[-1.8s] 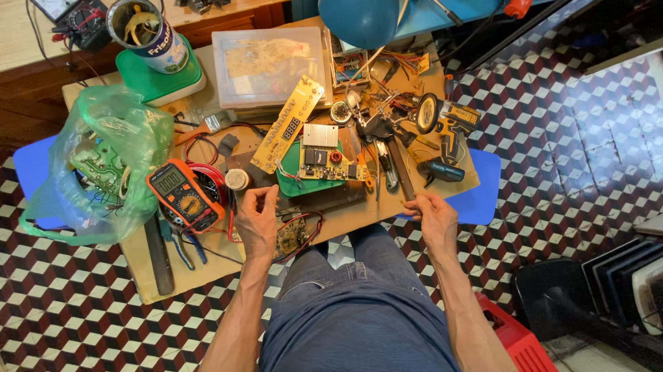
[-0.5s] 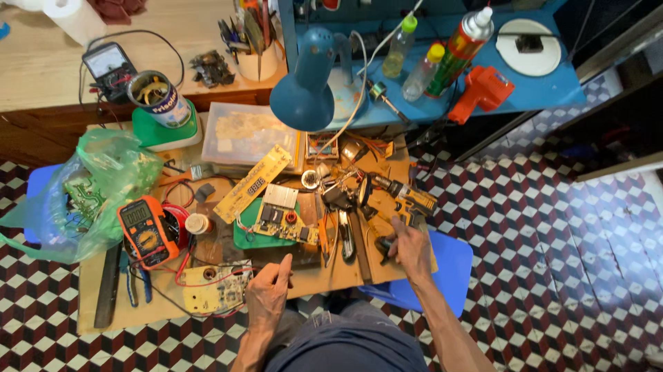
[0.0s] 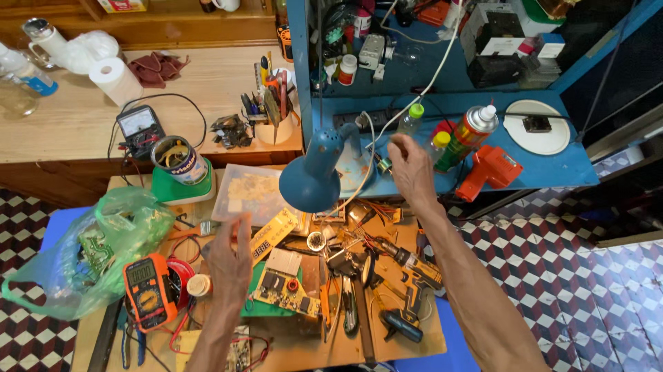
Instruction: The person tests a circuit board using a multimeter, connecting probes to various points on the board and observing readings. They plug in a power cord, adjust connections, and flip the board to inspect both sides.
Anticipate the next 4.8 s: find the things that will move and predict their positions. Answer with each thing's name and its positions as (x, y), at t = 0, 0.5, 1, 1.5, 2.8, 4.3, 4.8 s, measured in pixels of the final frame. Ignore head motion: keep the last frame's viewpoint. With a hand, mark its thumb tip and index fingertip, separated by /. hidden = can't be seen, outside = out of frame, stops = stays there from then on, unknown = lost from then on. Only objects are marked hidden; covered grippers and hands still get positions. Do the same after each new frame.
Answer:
white power cord with plug: (369, 165) (385, 162) (403, 152) (399, 166) (411, 185) stops
left hand: (246, 221)/(246, 216) (340, 106)/(346, 90) (358, 101)/(363, 98) (363, 100)/(366, 96) unknown
right hand: (390, 144)/(392, 138) (368, 103)/(372, 95) (374, 89)/(378, 89) (378, 94)/(377, 93) (453, 158)/(450, 155) (295, 348)/(320, 316) (302, 327)/(316, 304)

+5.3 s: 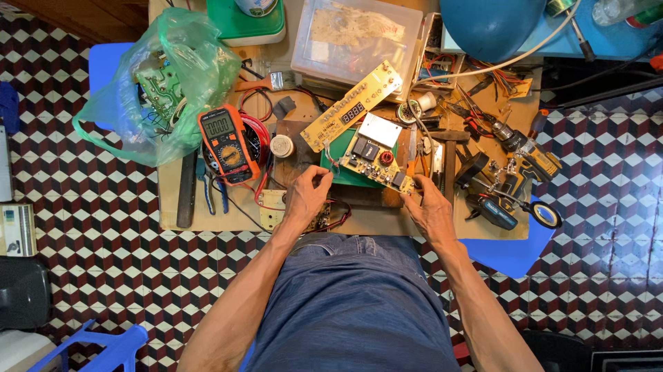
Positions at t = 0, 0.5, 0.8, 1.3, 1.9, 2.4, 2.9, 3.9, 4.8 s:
circuit board with heatsink and red coil: (377, 156) (375, 153) (377, 151) (386, 143) (386, 151) (392, 145) (397, 148) (392, 150) (379, 161)
long yellow display board: (351, 106) (349, 114) (352, 111) (351, 109) (353, 112) (353, 116) (353, 105) (353, 112) (351, 121)
left hand: (330, 174)/(326, 175) (324, 168)/(317, 163) (358, 168)/(351, 146) (389, 161)/(386, 132) (394, 155)/(393, 132) (395, 137)/(395, 126) (403, 135)/(402, 124) (398, 136)/(396, 114) (386, 128)/(389, 120)
right hand: (403, 195)/(416, 176) (403, 186)/(413, 174) (406, 178)/(417, 166) (420, 160)/(429, 143) (417, 160)/(430, 140) (426, 138)/(436, 128) (447, 135)/(445, 132) (457, 132)/(447, 135) (436, 125)/(427, 144)

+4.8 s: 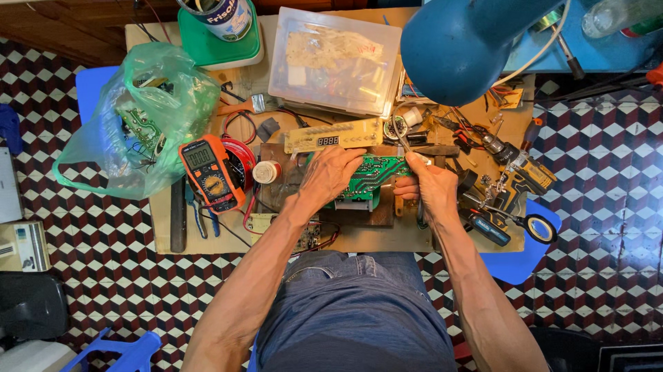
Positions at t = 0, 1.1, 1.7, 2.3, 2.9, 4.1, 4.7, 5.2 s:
circuit board with heatsink and red coil: (365, 176) (356, 171) (356, 170) (351, 171) stops
left hand: (359, 162)/(362, 152) (376, 213)/(374, 185) (381, 205)/(373, 177) (268, 238)/(281, 258) (311, 237)/(313, 229) (351, 214)/(310, 195) stops
right hand: (411, 156)/(405, 171) (404, 161)/(399, 179) (404, 162)/(397, 179) (426, 193)/(417, 201) (397, 201)/(396, 201) (371, 162)/(382, 158) (370, 162)/(383, 155) (370, 161)/(381, 151)

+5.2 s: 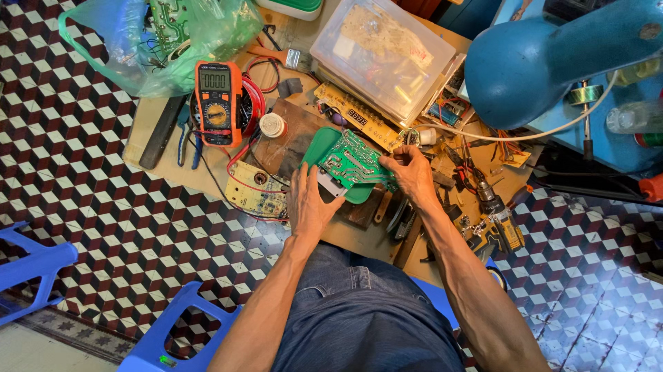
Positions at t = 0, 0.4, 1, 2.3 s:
left hand: (343, 201)/(313, 166) (343, 200)/(313, 166) (342, 201)/(313, 167) (309, 196)/(309, 188)
right hand: (382, 159)/(395, 156) (409, 159)/(406, 155) (393, 184)/(392, 148) (447, 254)/(457, 241)

